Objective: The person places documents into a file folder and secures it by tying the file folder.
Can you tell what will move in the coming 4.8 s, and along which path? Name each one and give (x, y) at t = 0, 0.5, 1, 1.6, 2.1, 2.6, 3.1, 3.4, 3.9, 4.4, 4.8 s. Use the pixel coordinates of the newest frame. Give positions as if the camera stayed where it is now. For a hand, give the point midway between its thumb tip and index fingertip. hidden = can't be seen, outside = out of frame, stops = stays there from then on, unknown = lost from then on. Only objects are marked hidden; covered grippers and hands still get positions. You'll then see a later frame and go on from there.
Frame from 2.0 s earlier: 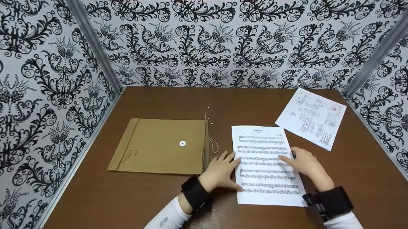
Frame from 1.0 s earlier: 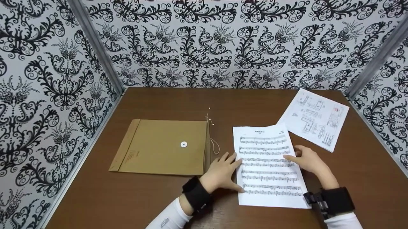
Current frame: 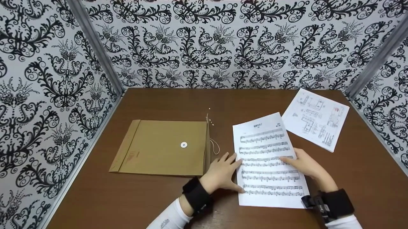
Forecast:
white sheet music pages: (268, 162) (268, 160) (269, 155) (266, 148) (261, 142) (257, 142) (253, 147) (250, 148) (246, 153) stops
left hand: (244, 177) (242, 176) (240, 166) (241, 153) (234, 145) (231, 146) (226, 148) (222, 148) (218, 149) stops
right hand: (280, 157) (280, 156) (282, 152) (277, 146) (273, 140) (271, 139) (276, 135) (281, 132) (280, 131) (278, 134) (279, 135)

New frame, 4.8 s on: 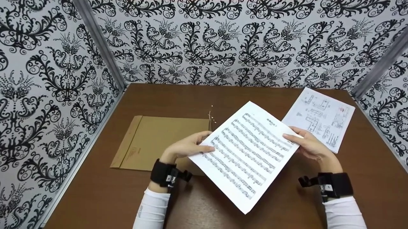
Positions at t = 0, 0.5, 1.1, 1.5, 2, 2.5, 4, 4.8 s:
white sheet music pages: (246, 153) (251, 138) (252, 128) (248, 128) (246, 131) (245, 138) (245, 140) (250, 138)
left hand: (218, 146) (215, 133) (222, 133) (220, 131) (214, 129) (213, 135) (203, 136) (210, 144)
right hand: (283, 135) (292, 129) (297, 123) (293, 124) (291, 131) (287, 133) (270, 135) (274, 130)

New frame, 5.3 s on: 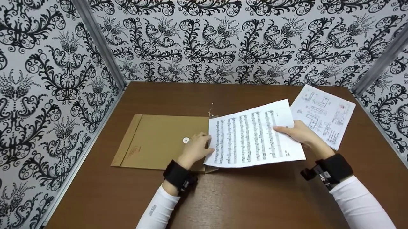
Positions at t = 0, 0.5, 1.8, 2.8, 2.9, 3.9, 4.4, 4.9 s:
left hand: (214, 146) (214, 147) (213, 149) (205, 146) stops

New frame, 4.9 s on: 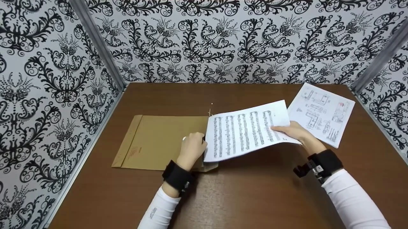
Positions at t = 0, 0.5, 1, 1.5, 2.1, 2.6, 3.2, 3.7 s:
white sheet music pages: (249, 132) (247, 136) (247, 137) (245, 137) (241, 139) (235, 140) (230, 140) (228, 139)
right hand: (272, 128) (270, 130) (270, 132) (265, 133) (255, 136) (245, 136) (237, 135) (233, 135)

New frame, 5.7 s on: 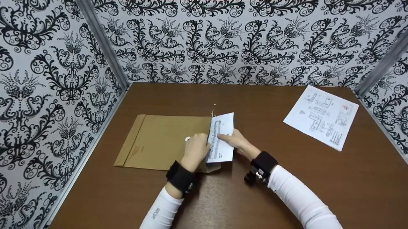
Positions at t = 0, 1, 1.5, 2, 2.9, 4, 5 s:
white sheet music pages: (221, 138) (219, 140) (217, 139) (217, 141) (215, 142) (211, 142) (209, 140)
right hand: (220, 135) (220, 134) (223, 135) (221, 141) (216, 142) (210, 144) (206, 141)

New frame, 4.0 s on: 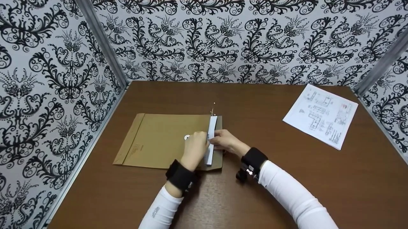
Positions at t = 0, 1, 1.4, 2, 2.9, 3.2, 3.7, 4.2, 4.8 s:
right hand: (209, 143) (206, 140) (205, 139) (204, 138) (204, 138) (207, 139) (218, 141) (224, 141) (244, 139)

